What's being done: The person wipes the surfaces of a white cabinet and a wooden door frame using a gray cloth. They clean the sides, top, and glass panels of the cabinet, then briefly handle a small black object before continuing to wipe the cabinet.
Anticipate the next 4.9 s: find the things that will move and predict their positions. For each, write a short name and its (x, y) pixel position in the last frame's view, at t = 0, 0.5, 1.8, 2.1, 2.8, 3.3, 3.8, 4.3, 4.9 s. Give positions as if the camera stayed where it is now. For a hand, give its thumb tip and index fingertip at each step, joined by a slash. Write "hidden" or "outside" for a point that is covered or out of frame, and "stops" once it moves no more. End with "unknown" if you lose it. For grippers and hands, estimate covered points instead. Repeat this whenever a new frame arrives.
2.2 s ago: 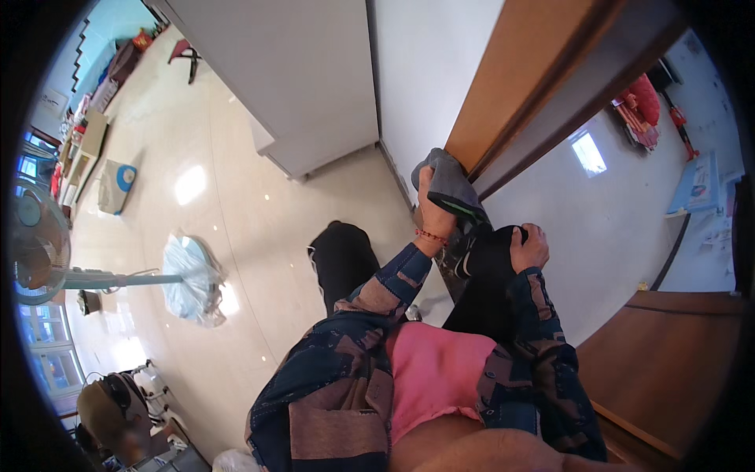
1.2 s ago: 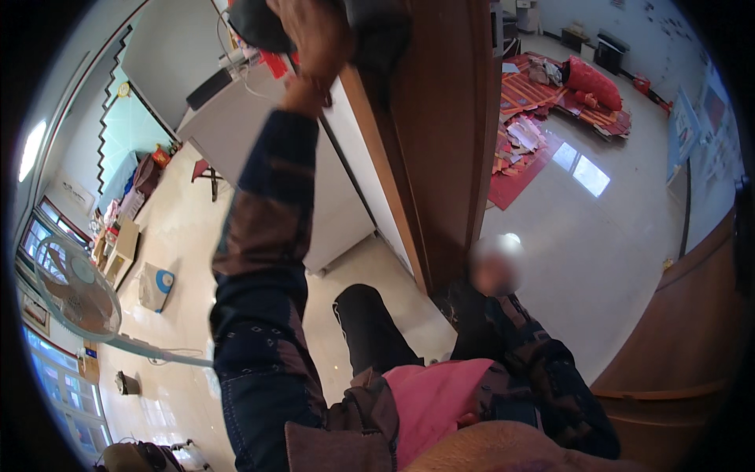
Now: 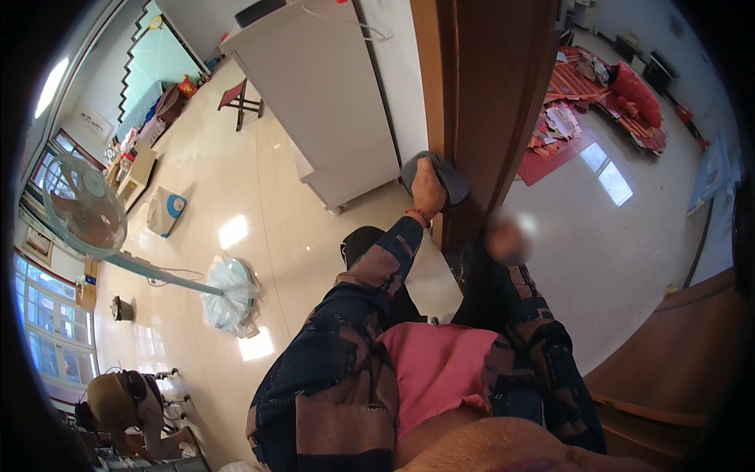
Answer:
gray cleaning cloth: (439, 178) (421, 267) (423, 258) (411, 259) (404, 254) (401, 250) (363, 231) (359, 189) (283, 75)
left hand: (439, 175)/(432, 161) (417, 252)/(423, 245) (420, 250)/(411, 235) (411, 243)/(417, 233) (399, 244)/(412, 236) (392, 239)/(395, 234) (351, 219)/(356, 217) (311, 224)/(323, 222) (312, 220)/(325, 218)
right hand: (498, 216)/(507, 220) (499, 231)/(508, 227) (448, 247)/(454, 234) (408, 259)/(421, 238) (413, 250)/(410, 239) (413, 239)/(407, 239) (366, 216)/(360, 217) (375, 170)/(367, 173) (282, 97)/(269, 79)

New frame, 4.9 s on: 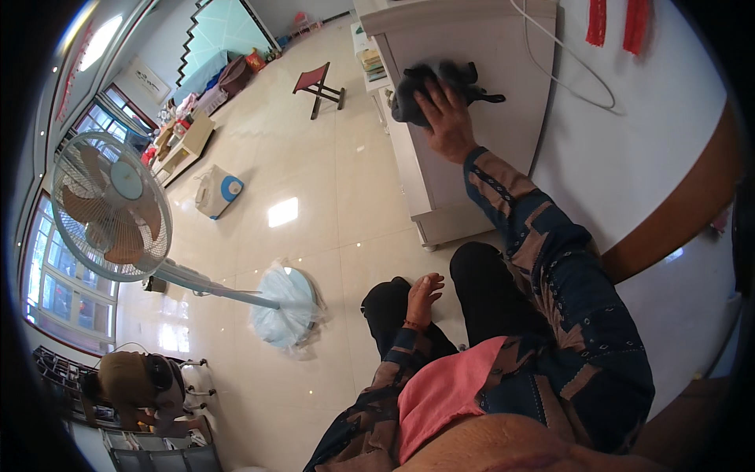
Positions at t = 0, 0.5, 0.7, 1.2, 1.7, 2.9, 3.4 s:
gray cleaning cloth: (434, 91) (492, 87) (492, 49) (409, 4) (497, 65) (520, 164) (447, 139)
left hand: (426, 277)/(437, 274) (415, 256)/(425, 256) (411, 251)/(422, 252) (420, 248)/(429, 250) stops
right hand: (424, 120)/(415, 91) (473, 99)/(483, 78) (465, 66)/(479, 43) (391, 36)/(384, 2) (481, 86)/(486, 59) (513, 154)/(527, 147) (430, 166)/(420, 146)

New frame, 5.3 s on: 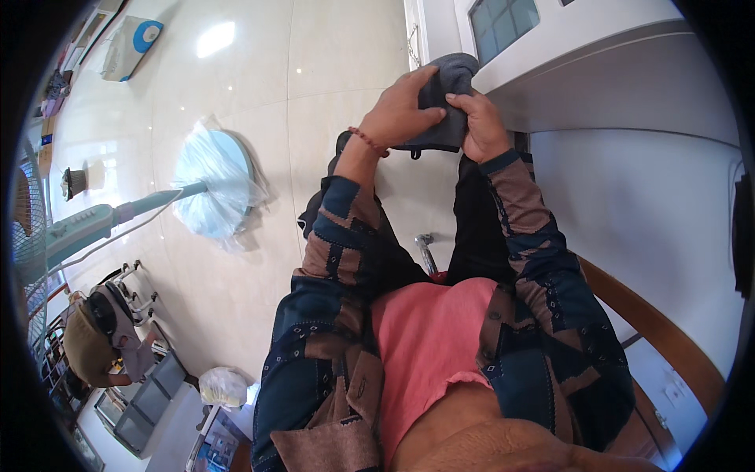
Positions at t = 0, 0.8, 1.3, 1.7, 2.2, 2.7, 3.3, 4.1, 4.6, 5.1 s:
gray cleaning cloth: (441, 104) (430, 67) (431, 36) (432, 65) (437, 95) (431, 111) (447, 118) (429, 128) (424, 135) (506, 127)
left hand: (440, 106)/(432, 70) (445, 62)/(446, 46) (441, 29)/(439, 11) (447, 62)/(449, 44) (439, 100)/(449, 77) (429, 101)/(429, 78) (439, 104)/(428, 75) (427, 101)/(422, 90) (425, 108)/(413, 96) (412, 104)/(398, 91)
right hand: (451, 95)/(441, 89) (441, 147)/(445, 140) (437, 168)/(439, 157) (426, 173)/(429, 166) (426, 170)/(425, 161) (441, 138)/(445, 134) (465, 107)/(457, 99) (458, 110)/(442, 100) (445, 122)/(432, 116) (503, 126)/(511, 122)

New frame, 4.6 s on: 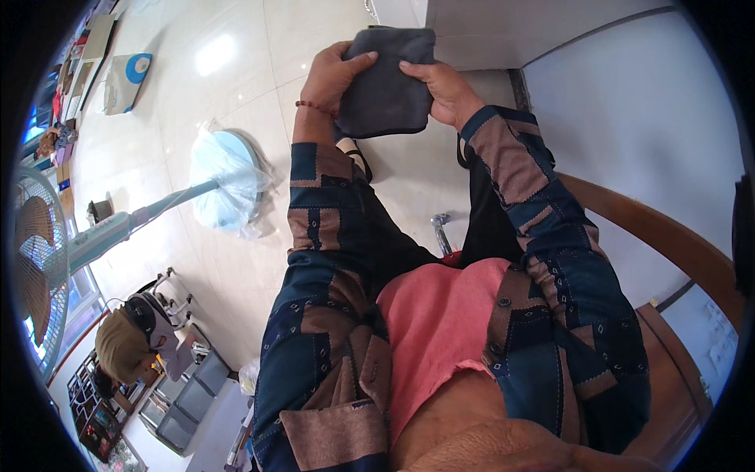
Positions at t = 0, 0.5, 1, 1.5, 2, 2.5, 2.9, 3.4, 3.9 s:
gray cleaning cloth: (386, 81) (492, 66) (526, 63) (412, 72) (430, 78) (502, 84) (458, 88) (435, 87) (491, 88)
left hand: (375, 54)/(368, 48) (368, 55)/(357, 49) (380, 56)/(368, 51) (380, 57)/(369, 51) (378, 64)/(367, 57) (393, 67)/(381, 61) (386, 79)/(374, 72) (389, 78)/(376, 71) (383, 86)/(370, 78)
right hand: (402, 63)/(391, 61) (487, 64)/(498, 61) (525, 64)/(533, 56) (414, 57)/(410, 56) (441, 61)/(436, 59) (508, 85)/(511, 78) (455, 93)/(458, 89) (446, 79)/(443, 72) (494, 90)/(498, 81)

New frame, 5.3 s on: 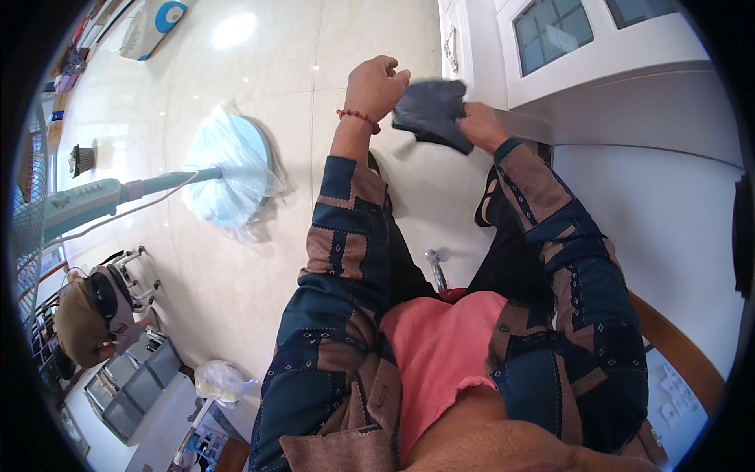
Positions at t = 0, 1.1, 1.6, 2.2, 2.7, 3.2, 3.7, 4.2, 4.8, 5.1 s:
gray cleaning cloth: (433, 113) (419, 53) (406, 67) (445, 120) (444, 101) (435, 39) (454, 42) (453, 110) (409, 85) (443, 50)
left hand: (405, 73)/(390, 64) (413, 52)/(405, 50) (400, 56)/(393, 58) (446, 121)/(440, 119) (450, 103)/(442, 97) (440, 35)/(437, 35) (463, 56)/(460, 42) (460, 119)/(453, 110) (414, 84)/(411, 82) (443, 51)/(437, 46)
right hand: (450, 116)/(451, 112) (476, 75)/(479, 62) (470, 69)/(473, 56) (473, 76)/(475, 61) (476, 88)/(477, 68) (477, 92)/(478, 70) (479, 88)/(478, 67) stops

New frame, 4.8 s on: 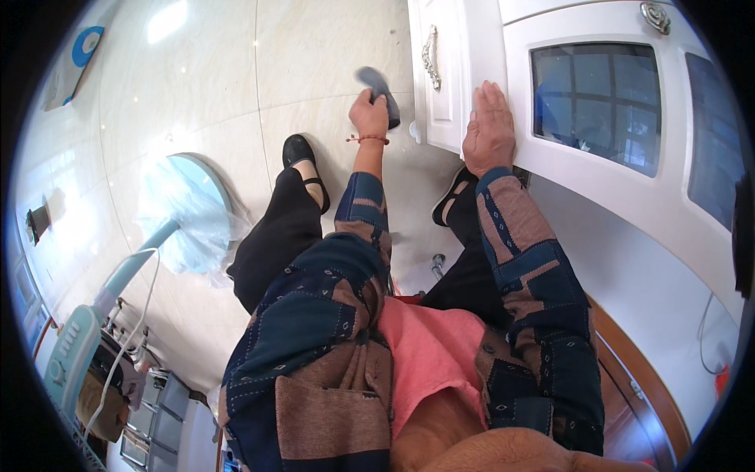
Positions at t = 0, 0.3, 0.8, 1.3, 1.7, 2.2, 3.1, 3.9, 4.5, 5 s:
gray cleaning cloth: (379, 94) (421, 51) (429, 94) (434, 42) (435, 57) (438, 72) (453, 9) (457, 98) (482, 57) (485, 73)
left hand: (385, 93)/(380, 90) (422, 53)/(413, 45) (433, 98)/(424, 88) (446, 49)/(432, 41) (449, 67)/(438, 61) (434, 67)/(432, 66) (477, 40)/(480, 24) (465, 142)/(473, 135) (489, 54)/(480, 40) (495, 74)/(495, 58)
right hand: (479, 114)/(478, 89) (475, 117)/(477, 90) (476, 118)/(479, 91) (478, 118)/(477, 92) (477, 120)/(479, 93) (477, 119)/(479, 94) (465, 108)/(468, 92) (404, 224)/(399, 218) (409, 218)/(403, 210) (414, 210)/(407, 202)

